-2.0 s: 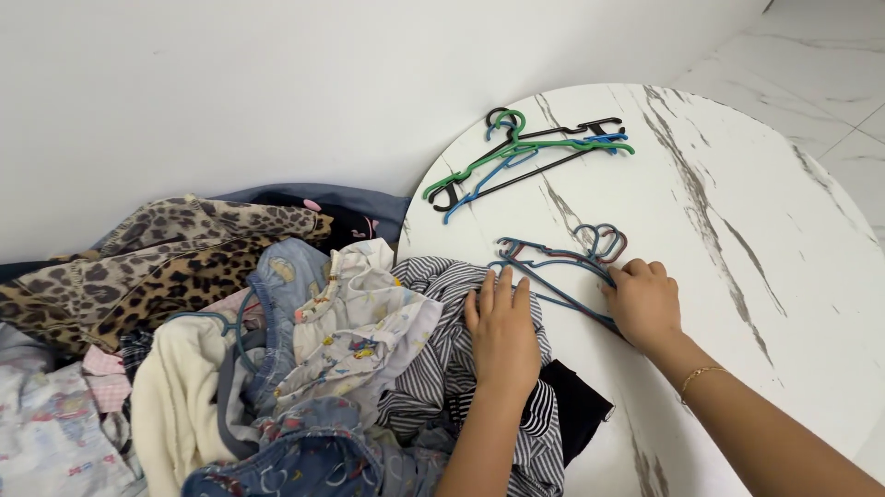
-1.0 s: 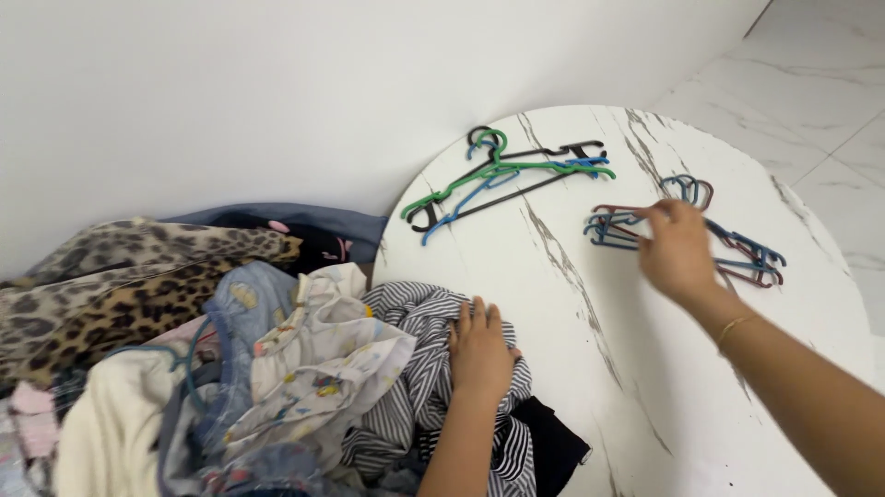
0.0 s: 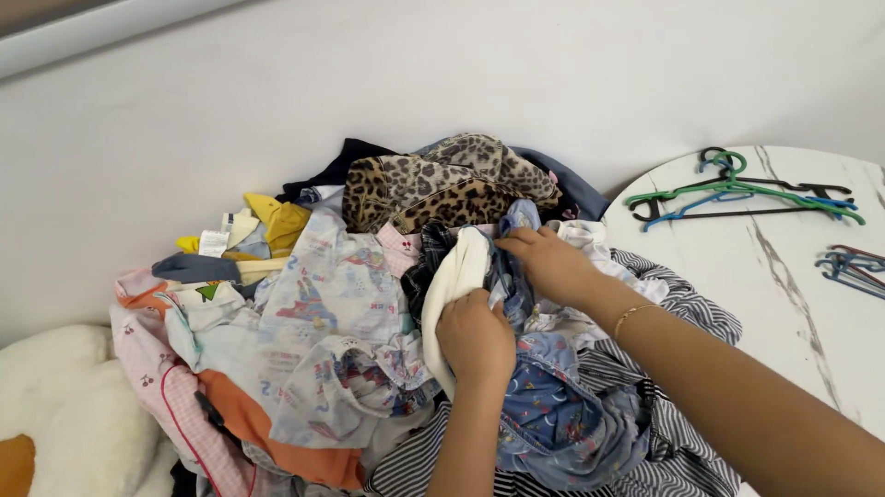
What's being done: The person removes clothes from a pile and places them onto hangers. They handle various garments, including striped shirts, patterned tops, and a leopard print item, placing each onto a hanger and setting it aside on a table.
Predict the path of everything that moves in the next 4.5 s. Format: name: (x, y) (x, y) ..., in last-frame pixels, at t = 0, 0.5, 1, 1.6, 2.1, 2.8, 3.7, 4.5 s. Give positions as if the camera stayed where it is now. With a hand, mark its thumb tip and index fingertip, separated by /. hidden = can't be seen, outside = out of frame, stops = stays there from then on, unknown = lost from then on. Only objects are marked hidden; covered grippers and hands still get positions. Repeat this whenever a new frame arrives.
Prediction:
teal plastic hanger: (525, 242) (525, 242) (614, 223) (767, 191) outside outside stops
light blue printed garment: (516, 255) (566, 278) (580, 290) (634, 305) (714, 311) (616, 319) (618, 331) (618, 331)
cream pants: (454, 290) (497, 276) (466, 283) (450, 299) (450, 299) (450, 299) (450, 299) (498, 335)
slate gray garment: (517, 299) (517, 299) (517, 299) (517, 299) (517, 299) (517, 299) (517, 299) (543, 338)
left hand: (499, 304)/(489, 309) (520, 288)/(479, 256) (532, 314)/(496, 271) (579, 331)/(575, 272) (672, 305)/(662, 278) (675, 317)/(647, 263) (658, 311)/(648, 267) (485, 322)/(474, 317)
right hand: (531, 271)/(501, 245) (562, 261)/(552, 254) (617, 246)/(619, 234) (677, 213)/(658, 233) (777, 220)/(751, 238) outside (746, 302)/(756, 267) (550, 307)/(541, 282)

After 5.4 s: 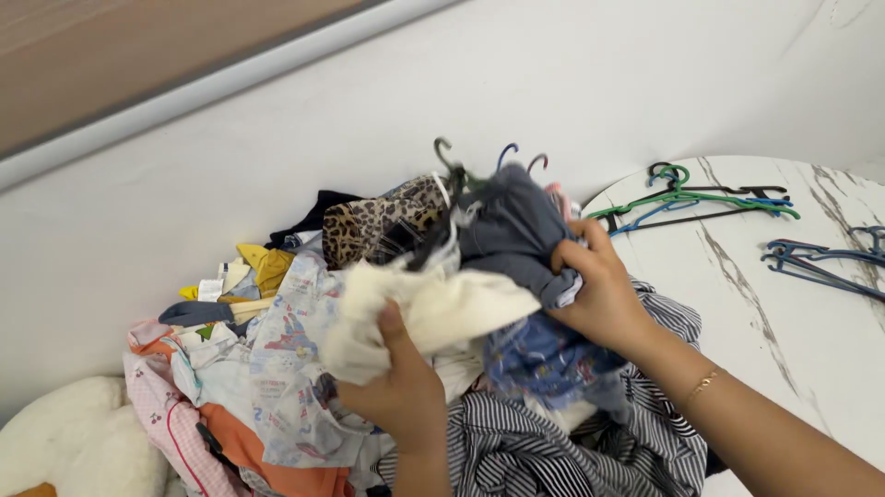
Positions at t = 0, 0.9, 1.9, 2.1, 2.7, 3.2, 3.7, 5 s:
thick black hanger: hidden (553, 285) (627, 323) (665, 310) (637, 339) (614, 298) (670, 245) (657, 187)
olive green hanger: (454, 166) hidden hidden hidden hidden hidden hidden (539, 283)
bright blue hanger: (506, 156) hidden hidden hidden hidden hidden hidden (543, 241)
cream pants: (422, 311) (538, 373) (536, 426) (528, 415) (517, 407) (512, 400) stops
slate gray garment: (514, 235) (529, 287) stops
coral patterned garment: (560, 204) hidden hidden hidden hidden hidden hidden (534, 357)
blue patterned garment: (546, 356) (599, 421) stops
left hand: (387, 308)/(375, 305) (584, 432)/(589, 414) (528, 329)/(520, 288) (503, 337)/(503, 319) (440, 315)/(455, 311) (632, 395)/(618, 335) (575, 287)/(580, 282) (543, 364)/(524, 349)
right hand: (545, 298)/(557, 271) (541, 323)/(543, 337) (629, 344)/(631, 352) (692, 326)/(714, 338) (683, 400)/(671, 381) (601, 334)/(613, 314) (690, 268)/(687, 237) (548, 278)/(532, 249)

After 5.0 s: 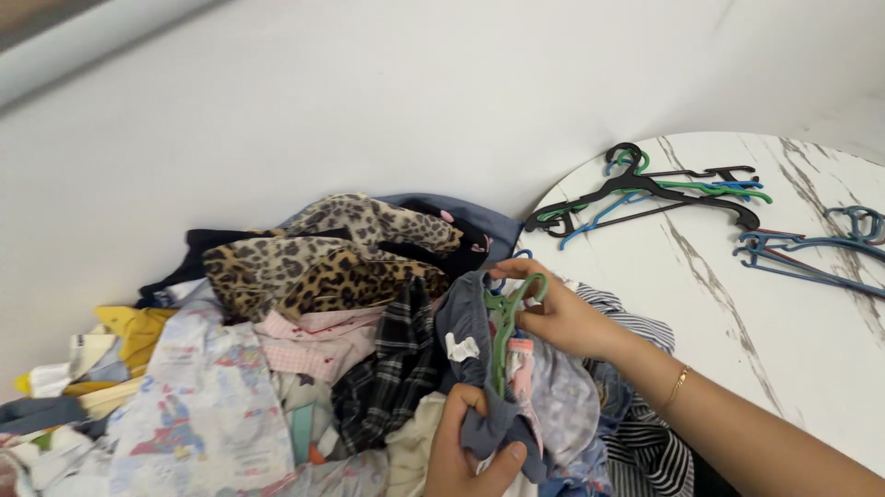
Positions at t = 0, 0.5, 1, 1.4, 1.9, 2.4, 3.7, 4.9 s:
olive green hanger: (506, 324) (400, 413) (293, 468) (337, 460) (421, 248) (251, 486) (180, 482) (840, 268)
bright blue hanger: (509, 269) (509, 269) (509, 269) (441, 362) (478, 266) (387, 334) (280, 460) (862, 294)
slate gray garment: (477, 366) (437, 458) (394, 441) (421, 321) stops
coral patterned garment: (521, 373) (521, 373) (521, 373) (481, 385) (425, 405) (446, 472) (432, 408) (400, 425)
left hand: (513, 441)/(489, 421) (373, 448)/(372, 451) (476, 445)/(438, 428) (384, 440)/(379, 431) (302, 455)/(307, 453) (390, 381)/(383, 332) (181, 465)/(197, 442) (678, 407)/(663, 387)
right hand: (517, 317)/(496, 280) (466, 344)/(460, 329) (428, 346)/(427, 328) (469, 342)/(449, 332) (505, 250)/(510, 250) (452, 319)/(465, 316) (486, 378)/(483, 329) (875, 288)/outside

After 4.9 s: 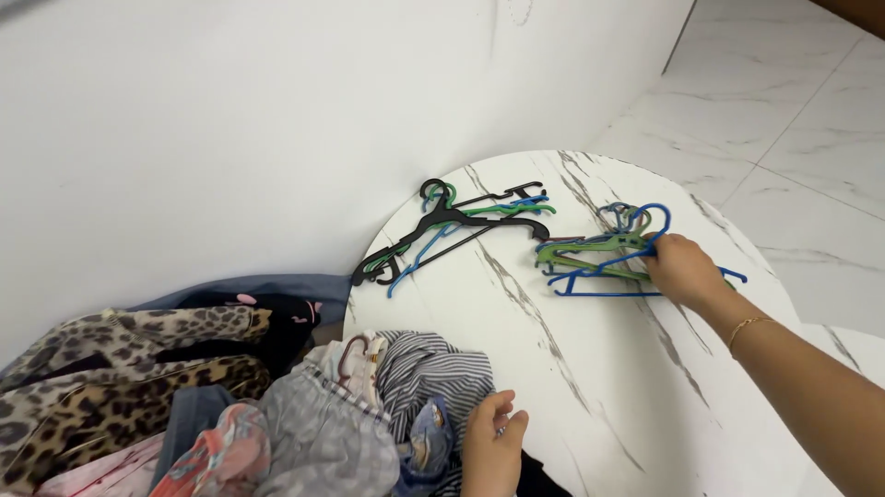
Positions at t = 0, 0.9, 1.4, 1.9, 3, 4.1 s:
olive green hanger: (608, 255) (620, 285) (620, 285) (620, 285) (620, 285) (626, 263)
bright blue hanger: (636, 269) (631, 276) (631, 276) (631, 276) (631, 276) (618, 254)
maroon plastic hanger: (354, 352) (354, 352) (362, 372) (369, 391) (468, 382) (611, 253)
gray checked garment: (325, 435) (320, 439) (294, 444) (317, 465) outside outside
white printed baby garment: (353, 362) (353, 362) (326, 425) (344, 433) stops
left hand: (523, 416)/(511, 397) (408, 396)/(359, 381) (333, 495)/(333, 456) outside (501, 446)/(511, 427) (581, 425)/(538, 366)
right hand: (645, 260)/(657, 261) (551, 286)/(550, 267) (345, 379)/(335, 372) (352, 372)/(348, 372) (502, 353)/(487, 379) (655, 248)/(662, 248)

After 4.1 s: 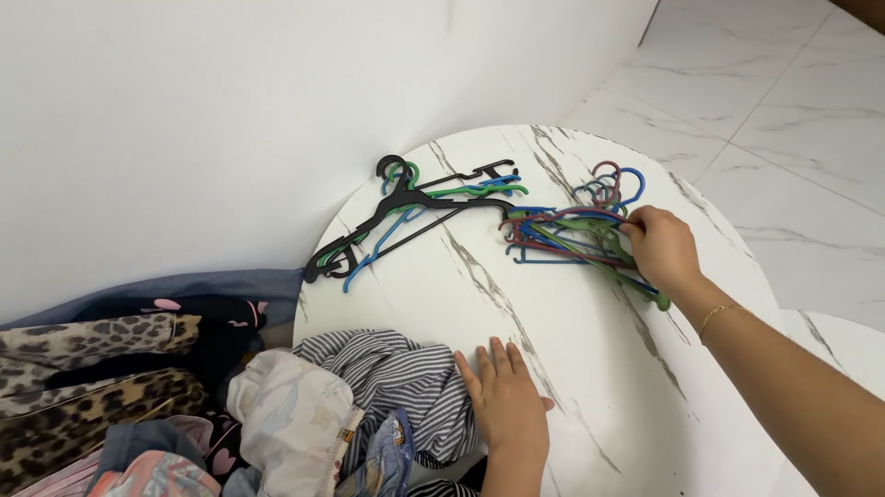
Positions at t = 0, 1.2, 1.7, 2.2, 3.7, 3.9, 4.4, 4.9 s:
bunch of teal and maroon hangers: (595, 228) (595, 228) (595, 228) (595, 228) (598, 238) (558, 255) stops
olive green hanger: (595, 242) (569, 236) (574, 260) (572, 262) (585, 237) (569, 246) stops
bright blue hanger: (588, 232) (563, 266) (601, 327) (579, 269) (592, 234) (569, 244) stops
maroon plastic hanger: (581, 232) (553, 270) (601, 322) (569, 269) (589, 238) (569, 248) stops
coral patterned garment: (159, 479) (159, 479) (159, 479) (159, 479) (159, 479) (159, 479) outside outside
white printed baby garment: (293, 414) (293, 414) (293, 414) (293, 414) (293, 414) (293, 414) (292, 432) (256, 401)
striped shirt: (401, 387) (401, 387) (401, 387) (401, 387) (401, 387) (401, 387) (401, 387) (339, 468)
left hand: (548, 405)/(506, 347) (555, 403)/(510, 344) (553, 398)/(510, 341) (548, 401)/(505, 342) (547, 401)/(505, 341) (542, 403)/(505, 346) outside outside
right hand: (624, 226)/(631, 226) (597, 259)/(600, 256) (623, 308)/(628, 300) (609, 275)/(624, 259) (604, 279)/(615, 201) (543, 306)/(551, 246) (343, 421)/(359, 358) outside

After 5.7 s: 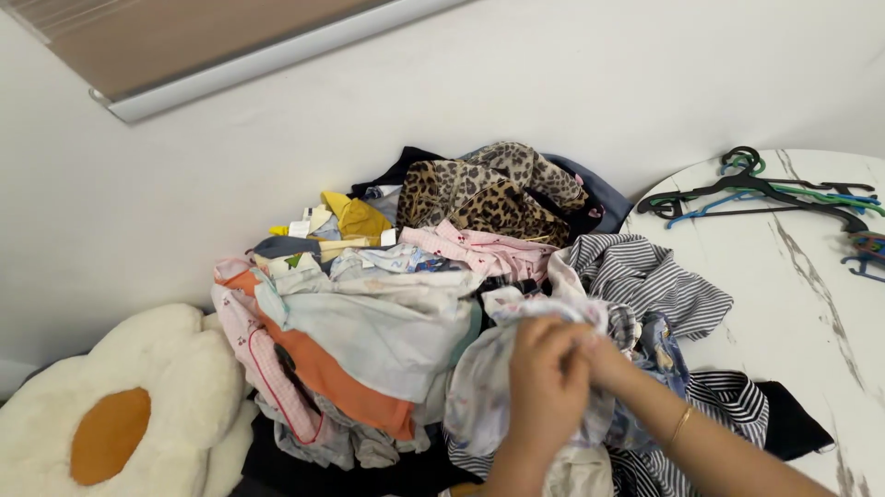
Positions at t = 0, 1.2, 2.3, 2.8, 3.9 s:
pale superhero print shirt: (519, 366) (630, 357) (603, 282) (588, 356) (588, 356)
white top with red trim: (380, 331) (380, 331) (403, 300) (435, 333) (542, 325)
orange garment: (339, 380) (339, 380) (333, 351) (387, 391) (463, 429)
left hand: (596, 346)/(583, 327) (552, 322)/(544, 295) (442, 305)/(438, 312) (559, 374)/(547, 344) (435, 382)/(432, 356)
right hand: (544, 337)/(534, 312) (604, 315)/(593, 287) (583, 294)/(587, 279) (485, 324)/(476, 301) (473, 372)/(478, 356)

